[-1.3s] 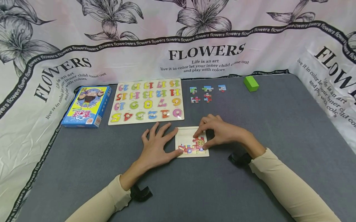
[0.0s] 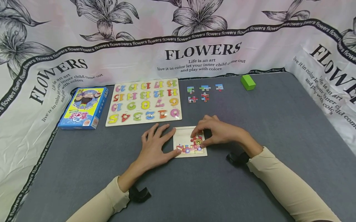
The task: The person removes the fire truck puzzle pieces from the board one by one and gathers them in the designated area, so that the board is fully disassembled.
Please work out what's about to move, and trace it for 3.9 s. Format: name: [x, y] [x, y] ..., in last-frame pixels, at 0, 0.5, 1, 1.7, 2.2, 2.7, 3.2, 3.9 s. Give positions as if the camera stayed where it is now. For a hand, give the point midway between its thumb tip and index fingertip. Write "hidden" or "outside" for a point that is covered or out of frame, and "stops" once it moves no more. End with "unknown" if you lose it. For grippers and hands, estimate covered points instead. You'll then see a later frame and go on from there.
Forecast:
red puzzle piece with yellow hose coil: [197, 141] [197, 141] [197, 135] [208, 119] [218, 110] [220, 103] [220, 102] [219, 99]
right hand: [198, 143] [198, 142] [199, 136] [211, 119] [219, 111] [222, 104] [221, 103] [220, 100]

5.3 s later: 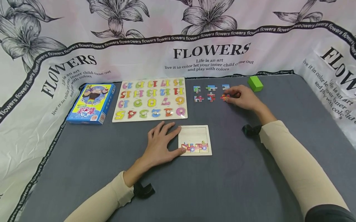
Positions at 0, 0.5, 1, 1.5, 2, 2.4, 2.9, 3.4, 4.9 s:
red and white striped corner puzzle piece: [185, 147] [185, 147] [185, 147] [185, 147] [185, 147] [185, 147] [186, 147] [185, 145] [190, 131]
right hand: [228, 97] [214, 105] [193, 138] [190, 144] [190, 145] [190, 145] [191, 145] [189, 146] [194, 131]

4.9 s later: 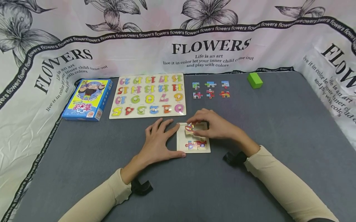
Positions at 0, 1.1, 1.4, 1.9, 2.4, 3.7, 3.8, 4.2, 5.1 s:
red and white striped corner puzzle piece: [189, 129] [202, 113] [200, 110] [199, 109] stops
right hand: [193, 129] [205, 113] [204, 111] [202, 109] [204, 109] [202, 114] [201, 118] [198, 134] [197, 144]

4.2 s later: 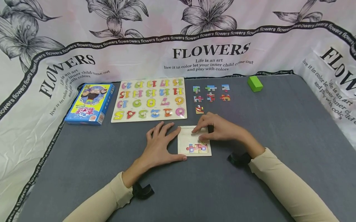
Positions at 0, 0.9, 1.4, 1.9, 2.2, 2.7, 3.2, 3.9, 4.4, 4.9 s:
red edge puzzle piece with blue wheel: [192, 149] [192, 149] [192, 149] [193, 148] [193, 148] [193, 148] [194, 148] [196, 140] [199, 132] [205, 124]
right hand: [198, 137] [197, 147] [198, 147] [198, 147] [198, 148] [196, 150] [196, 149] [199, 140] [202, 132] [208, 124]

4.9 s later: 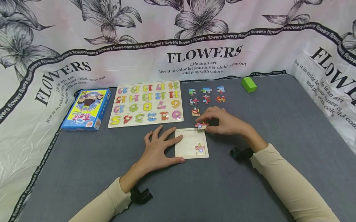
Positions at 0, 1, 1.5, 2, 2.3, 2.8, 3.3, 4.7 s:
red edge puzzle piece with blue wheel: [201, 126] [210, 115] [209, 112] stops
right hand: [203, 126] [212, 115] [211, 113] [210, 111] [212, 111] [214, 111] [213, 111] [203, 127]

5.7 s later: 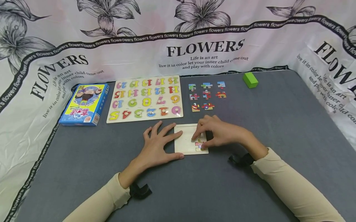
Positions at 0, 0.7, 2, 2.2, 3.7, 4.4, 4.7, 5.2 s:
red corner puzzle piece with blue wheel: [200, 146] [200, 146] [199, 145] [199, 145] [212, 117] [221, 109] [222, 107] [223, 106]
right hand: [200, 145] [202, 147] [202, 148] [201, 148] [214, 119] [223, 110] stops

